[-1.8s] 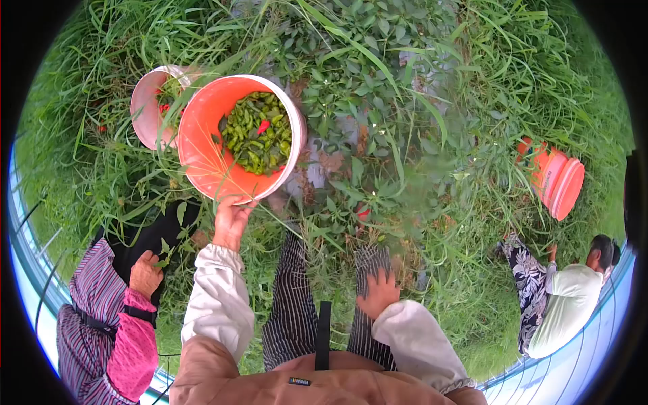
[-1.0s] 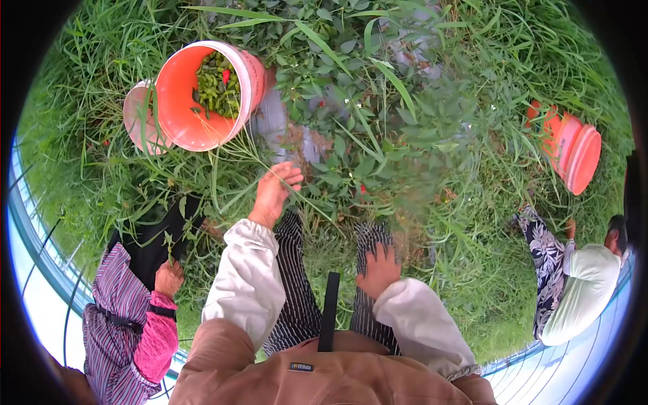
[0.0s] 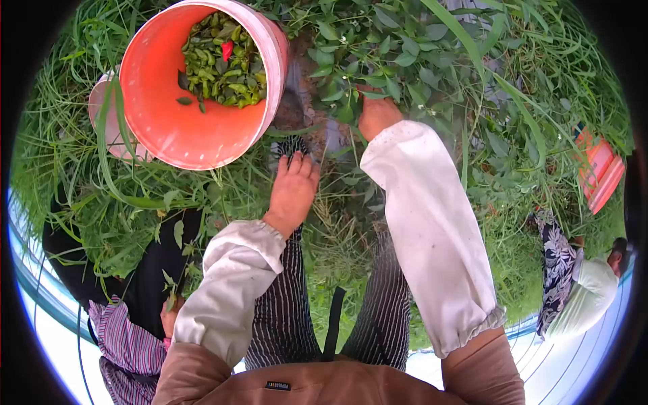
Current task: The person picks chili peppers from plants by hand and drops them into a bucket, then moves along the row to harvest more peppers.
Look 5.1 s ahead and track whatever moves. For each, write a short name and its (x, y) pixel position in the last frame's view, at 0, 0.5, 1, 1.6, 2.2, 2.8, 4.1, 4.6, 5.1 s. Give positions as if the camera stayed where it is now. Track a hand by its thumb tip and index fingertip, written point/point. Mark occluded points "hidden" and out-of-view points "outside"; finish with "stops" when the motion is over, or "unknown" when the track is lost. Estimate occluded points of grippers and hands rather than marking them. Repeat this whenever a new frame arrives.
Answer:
red chili pepper: hidden (388, 119) (388, 119) (387, 132) hidden hidden (266, 80) hidden hidden
left hand: (308, 182)/(315, 164) (304, 136)/(301, 132) (383, 150)/(387, 140) (358, 130)/(377, 128) (377, 132)/(389, 139) (377, 125)/(383, 135) (318, 106)/(317, 104) (359, 125)/(347, 108) (400, 140)/(407, 130)
right hand: (368, 112)/(365, 97) (422, 144)/(418, 133) (431, 151)/(423, 133) (428, 159)/(420, 156) (394, 161)/(407, 143) (391, 197)/(388, 208) (297, 161)/(299, 146) (453, 200)/(463, 188) (507, 136)/(511, 125)

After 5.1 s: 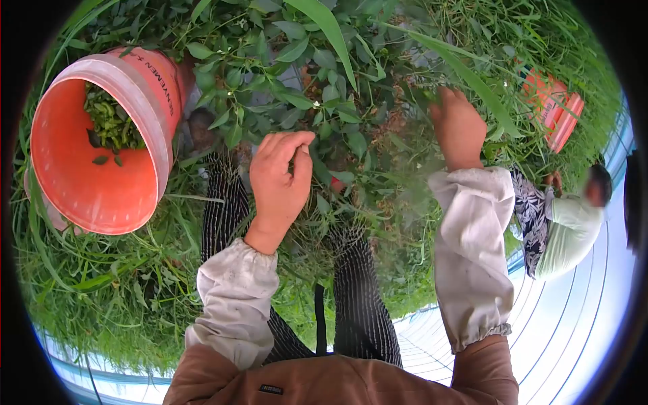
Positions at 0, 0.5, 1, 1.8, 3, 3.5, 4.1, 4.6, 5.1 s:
small handful of green chilies: hidden (487, 151) (476, 126) (458, 93) (404, 55) (375, 92) (317, 171) (366, 173) (401, 144)
left hand: (303, 149)/(309, 135) (374, 188)/(376, 166) (367, 184)/(369, 159) (365, 182)/(364, 160) (354, 163)/(353, 150) (355, 160)/(355, 151) (307, 129)/(336, 123) (349, 138)/(352, 152) (270, 117)/(287, 119)
right hand: (440, 103)/(443, 90) (475, 145)/(471, 141) (426, 95)/(426, 94) (439, 82)/(439, 100) (390, 53)/(387, 47) (425, 54)/(414, 59) (308, 177)/(305, 165) (360, 139)/(352, 148) (405, 100)/(399, 109)

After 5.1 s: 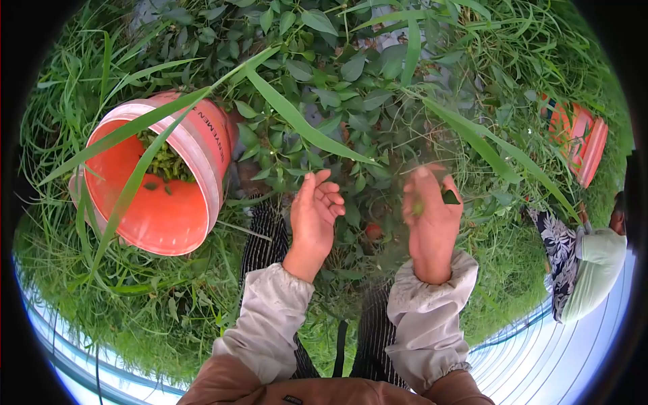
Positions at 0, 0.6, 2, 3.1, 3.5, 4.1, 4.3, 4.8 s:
chili branch with dried leaves: hidden hidden hidden hidden hidden hidden (361, 165) (311, 197)
left hand: (310, 175)/(325, 177) (318, 178)/(325, 173) (270, 172)/(270, 165) (284, 179)/(267, 165) (286, 183)/(271, 169) (302, 184)/(289, 174) (323, 185)/(318, 180) (284, 189)/(294, 180)
right hand: (422, 168)/(418, 175) (373, 68)/(393, 38) (396, 163)/(403, 138) (402, 161)/(402, 159) (381, 168)/(390, 160) (404, 190)/(403, 185) (369, 217)/(376, 205) (297, 264)/(292, 235)

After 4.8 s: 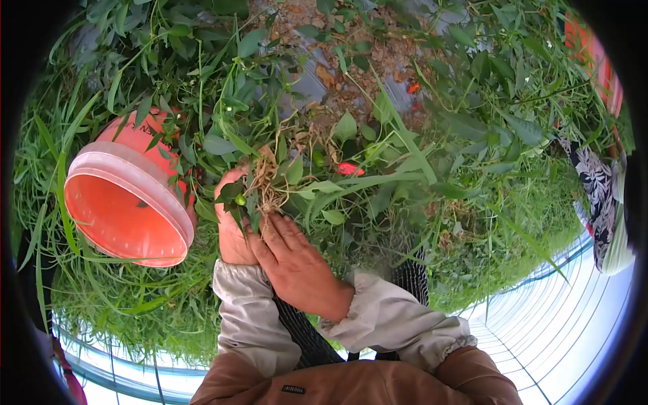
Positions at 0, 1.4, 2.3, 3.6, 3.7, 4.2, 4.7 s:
handful of green chilies: hidden (474, 235) hidden (376, 161) (409, 166) (345, 218) (306, 245)
plump green chili pepper: (240, 199) (240, 199) (240, 199) (240, 199) (240, 199) (240, 199) (307, 214)
chili branch with dried leaves: (271, 177) (257, 190) (255, 183) (299, 157) (302, 155) (310, 151) (299, 172)
left hand: (238, 178)/(250, 162) (254, 213)/(234, 177) (227, 181)/(238, 171) (257, 163)/(266, 158) (261, 163)/(270, 160) (269, 159)/(279, 156) (267, 158)/(271, 153)
right hand: (271, 261)/(257, 229) (480, 228)/(475, 216) (362, 103)/(367, 114) (368, 142)/(366, 149) (405, 143)/(395, 148) (321, 218)/(319, 204) (288, 233)/(298, 221)

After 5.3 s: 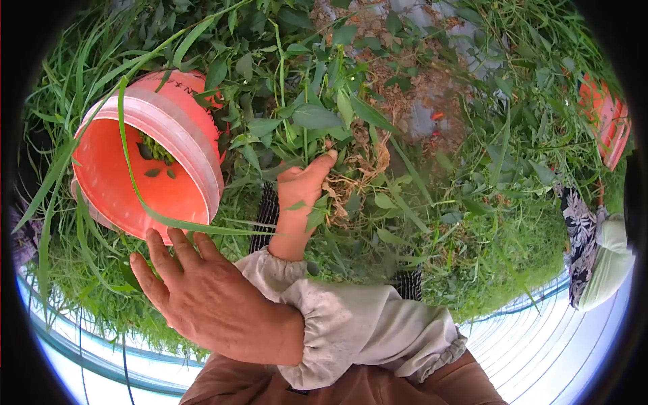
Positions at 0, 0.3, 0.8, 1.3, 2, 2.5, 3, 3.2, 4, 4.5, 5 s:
brownish green chili pepper: hidden hidden (369, 161) (404, 235) (440, 192) hidden hidden hidden hidden hidden hidden
chili branch with dried leaves: (354, 170) (347, 173) (353, 191) (370, 196) (392, 225) (289, 183) (285, 180) (288, 182) (294, 176) (337, 184) hidden
left hand: (330, 151)/(323, 138) (324, 153)/(318, 141) (342, 156)/(338, 148) (341, 158)/(336, 154) (415, 213)/(399, 204) (249, 157)/(261, 158) (246, 151)/(258, 152) (243, 154)/(254, 165) (251, 148)/(266, 150) (316, 144)/(305, 141) (381, 230)/(394, 182)
right hand: (184, 304)/(169, 264) (396, 153)/(397, 149) (356, 175)/(354, 176) (383, 242)/(405, 225) (412, 194)/(421, 179) (482, 153)/(480, 141) (404, 169)/(403, 169) (400, 137)/(402, 136) (381, 196)/(376, 189) (404, 170)/(402, 169) (441, 112)/(443, 102)

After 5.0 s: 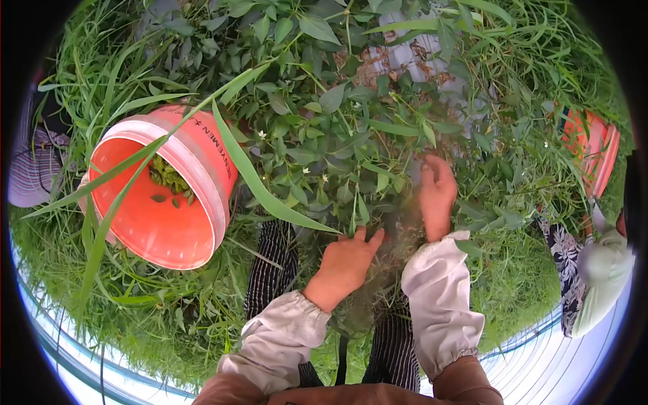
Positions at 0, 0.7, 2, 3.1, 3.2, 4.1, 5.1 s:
handful of green chilies: hidden hidden hidden (286, 113) (294, 112) hidden (299, 192)
left hand: (367, 272)/(380, 229) (299, 197)/(291, 179) (293, 189)/(297, 181) (294, 181)/(297, 174) (293, 182)/(297, 175) (290, 184)/(296, 178) (266, 175)/(281, 177)
right hand: (425, 167)/(428, 157) (366, 166)/(367, 163) (298, 132)/(310, 127) (280, 121)/(291, 104) (290, 121)/(306, 94) (276, 107)/(278, 96) (295, 195)/(301, 183)

